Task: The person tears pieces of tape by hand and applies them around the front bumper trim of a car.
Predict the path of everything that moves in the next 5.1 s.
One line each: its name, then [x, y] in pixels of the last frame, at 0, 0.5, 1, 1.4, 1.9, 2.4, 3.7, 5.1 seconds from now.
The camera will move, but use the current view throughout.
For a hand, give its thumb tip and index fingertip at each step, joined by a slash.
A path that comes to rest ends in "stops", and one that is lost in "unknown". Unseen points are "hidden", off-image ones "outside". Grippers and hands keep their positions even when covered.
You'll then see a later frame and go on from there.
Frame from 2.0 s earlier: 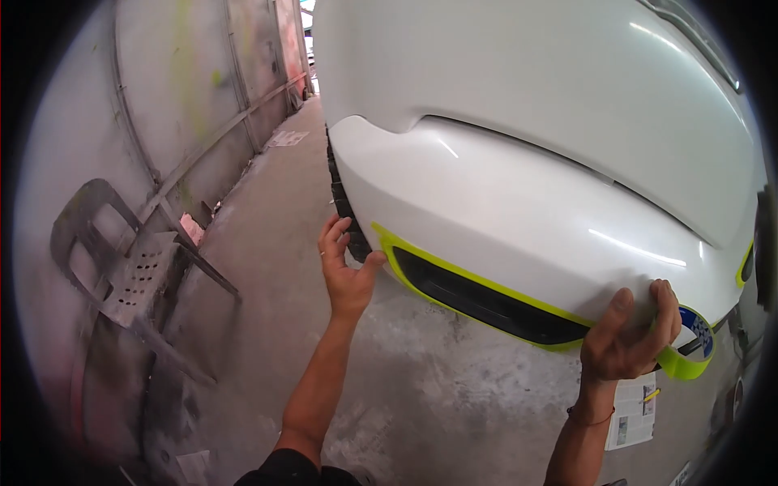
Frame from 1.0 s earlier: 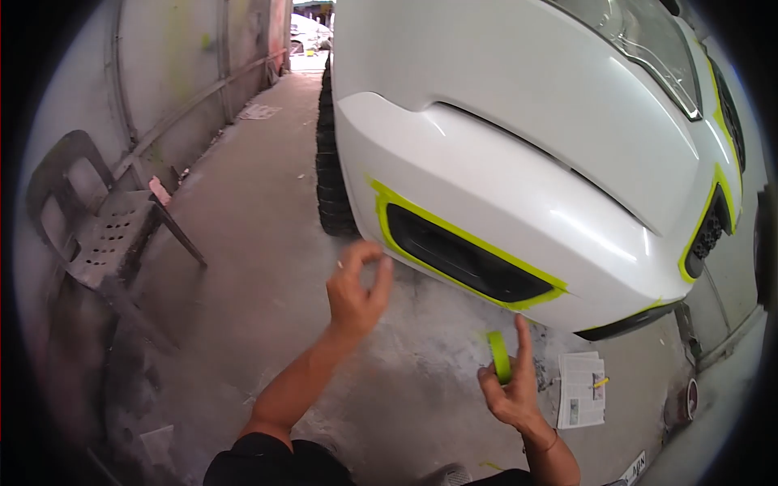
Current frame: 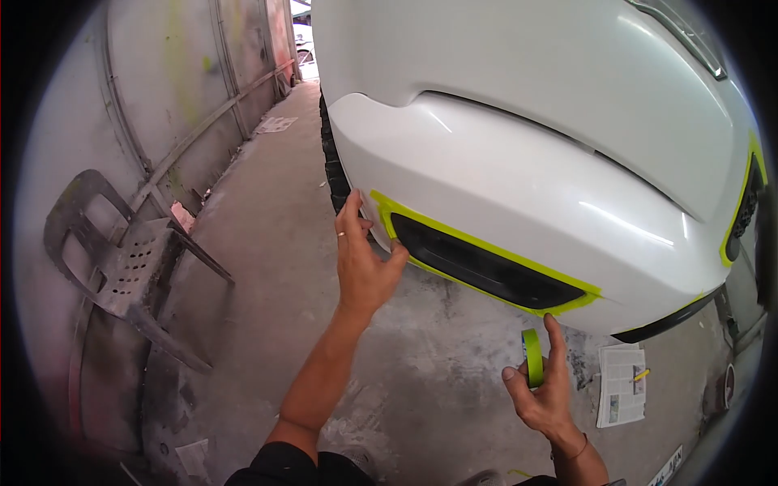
roll of lime-green masking tape: [532, 357] [515, 369] [502, 376] [523, 357] [515, 365] [584, 349] [699, 265] [694, 275]
short piece of lime-green tape: hidden hidden hidden [490, 362] hidden hidden [375, 213] [378, 213]
left hand: [397, 242]/[355, 194] [493, 388]/[498, 357] [484, 373]/[484, 363] [469, 360]/[463, 340] [465, 381]/[472, 372] [394, 298]/[399, 284] [370, 220]/[367, 213] [378, 215]/[376, 211]
right hand: [510, 375]/[551, 318] [502, 399]/[535, 331] [490, 400]/[509, 352] [508, 370]/[506, 365] [497, 384]/[490, 376] [580, 371]/[576, 371] [668, 267]/[687, 262] [665, 260]/[668, 259]

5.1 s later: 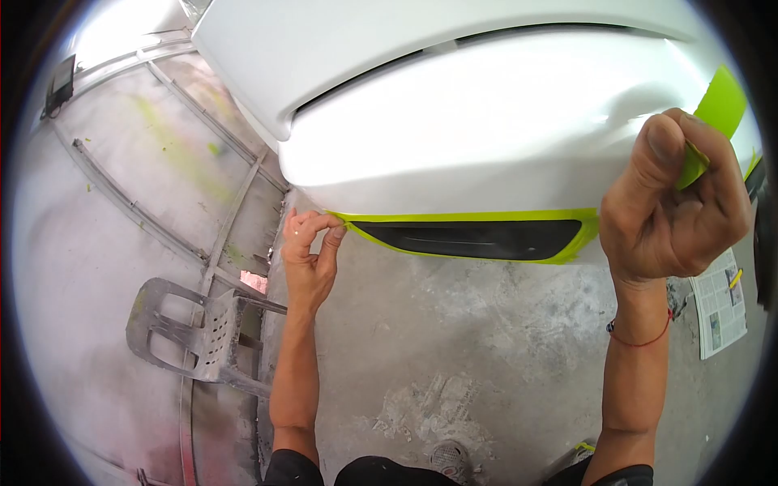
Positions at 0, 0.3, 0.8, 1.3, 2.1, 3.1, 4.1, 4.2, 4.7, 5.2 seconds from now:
roll of lime-green masking tape: [715, 119] [714, 121] [714, 121] [713, 121] [709, 123] [252, 172] [539, 365] [543, 363] [528, 353] [520, 353]
left hand: [341, 228]/[337, 225] [342, 228]/[337, 226] [344, 228]/[337, 224] [343, 227]/[313, 212] [355, 240]/[328, 221] [347, 216]/[335, 218] [352, 226]/[365, 227] [360, 226]/[360, 230] [359, 227]/[366, 228] [350, 228]/[355, 226]
right hand: [648, 118]/[656, 114] [648, 124]/[678, 117] [641, 120]/[663, 113] [645, 127]/[689, 119] [650, 124]/[685, 124] [326, 215]/[252, 179] [515, 397]/[523, 375] [518, 396]/[526, 374] [507, 384]/[516, 362] [494, 385]/[504, 360]

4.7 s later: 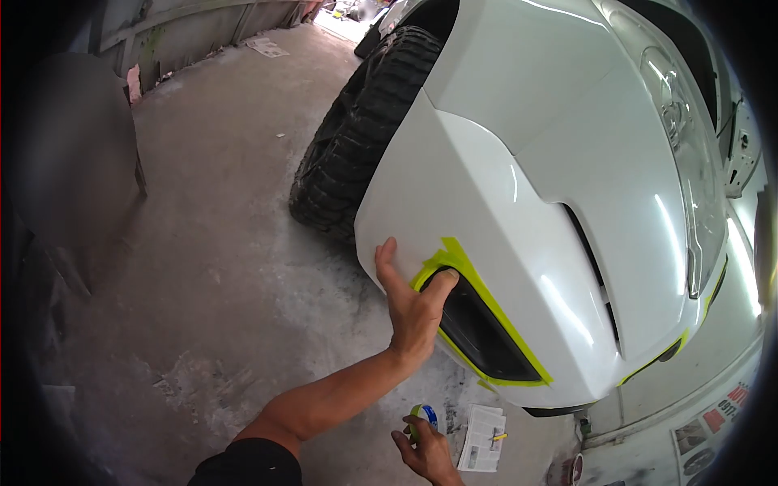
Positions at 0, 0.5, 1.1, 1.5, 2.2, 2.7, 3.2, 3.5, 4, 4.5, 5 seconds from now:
roll of lime-green masking tape: [423, 420] [427, 419] [427, 458] [454, 469] [443, 467] [503, 426] [510, 427] [501, 440] [488, 438] [492, 436] [498, 444]
left hand: [446, 274]/[396, 246] [440, 267]/[396, 237] [479, 360]/[481, 332] [463, 381]/[480, 358] [480, 382]/[489, 348] [505, 411]/[518, 390] [501, 434]/[509, 424] [498, 424]/[494, 418] [480, 417]/[483, 412] stops
right hand: [394, 436]/[406, 422] [394, 436]/[409, 419] [418, 460]/[435, 429] outside/[426, 460] outside/[416, 458] [486, 438]/[527, 414] [483, 437]/[528, 414] [485, 443]/[523, 417] [465, 448]/[496, 417] [467, 445]/[503, 414] [474, 450]/[508, 421]

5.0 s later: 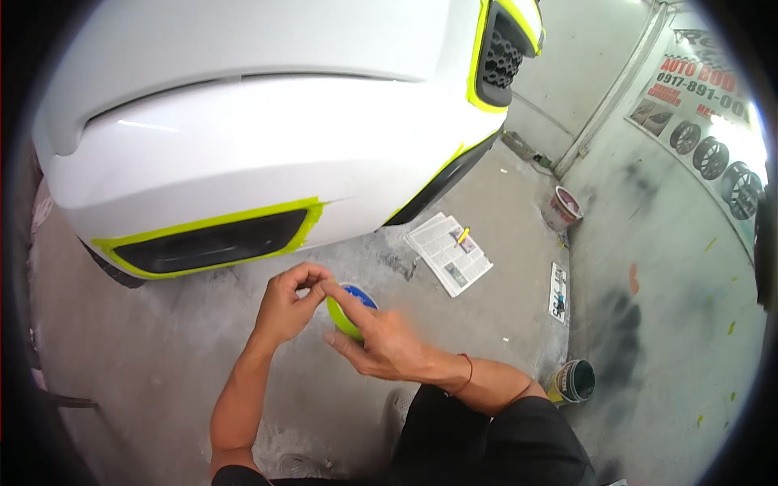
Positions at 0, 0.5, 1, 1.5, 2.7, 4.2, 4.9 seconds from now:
roll of lime-green masking tape: [351, 311] [356, 305] [357, 306] [345, 291] [352, 295] [359, 300] [357, 299]
left hand: [327, 283]/[326, 279] [326, 281]/[335, 270] [329, 286]/[333, 282] [325, 278]/[326, 275] [326, 285]/[322, 279] [345, 333]/[339, 273] [339, 306]/[338, 290]
right hand: [331, 340]/[330, 281] [343, 334]/[330, 278] [347, 330]/[336, 270] [354, 317]/[352, 266] [359, 313]/[363, 266] [349, 316]/[361, 256] [353, 311]/[348, 282]

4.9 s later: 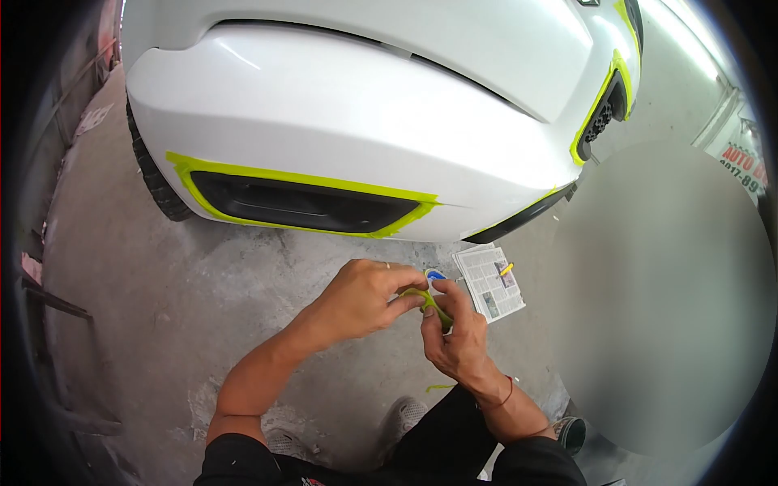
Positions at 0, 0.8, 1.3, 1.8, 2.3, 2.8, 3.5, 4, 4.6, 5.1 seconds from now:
roll of lime-green masking tape: [436, 300] [435, 311] [434, 316] [396, 358] [394, 358] [400, 354] [394, 360] [390, 365] stops
left hand: [419, 302]/[423, 287] [431, 304]/[428, 295] [429, 292]/[429, 274] [388, 246]/[378, 236] [389, 251]/[380, 241] outside/[340, 347] outside/[314, 428] [415, 382]/[381, 314] [420, 307]/[395, 278] [439, 299]/[422, 285]
right hand: [427, 311]/[435, 282] [452, 298]/[463, 263] [449, 279]/[446, 263] [387, 371]/[377, 341] [385, 372]/[375, 342] [394, 369]/[384, 342] [398, 374]/[400, 356] [383, 380]/[372, 353] stops

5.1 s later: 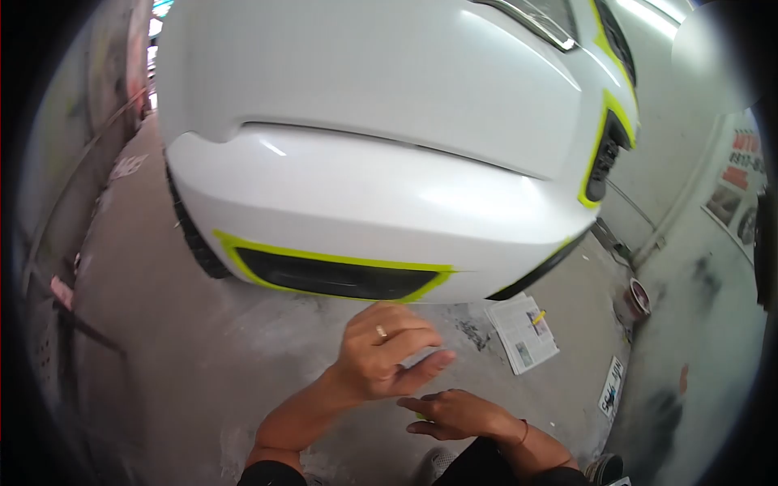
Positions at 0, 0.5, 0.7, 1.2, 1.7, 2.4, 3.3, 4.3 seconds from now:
roll of lime-green masking tape: [422, 416] hidden hidden hidden [417, 414] hidden [393, 409] [445, 345]
short piece of lime-green tape: hidden hidden hidden hidden [415, 338] [383, 336] [382, 342] [354, 364]
left hand: [452, 355]/[436, 345] [445, 336]/[434, 319] [443, 337]/[431, 320] [442, 343]/[430, 332] [430, 340]/[411, 328] [398, 353]/[384, 330] [399, 385]/[398, 322] [346, 366]/[342, 360]
right hand: [412, 431]/[404, 405] [419, 427]/[409, 400] [415, 426]/[406, 399] [410, 428]/[401, 400] [410, 429]/[401, 404] [401, 406]/[402, 386] [397, 411]/[380, 393] [416, 389]/[409, 378]

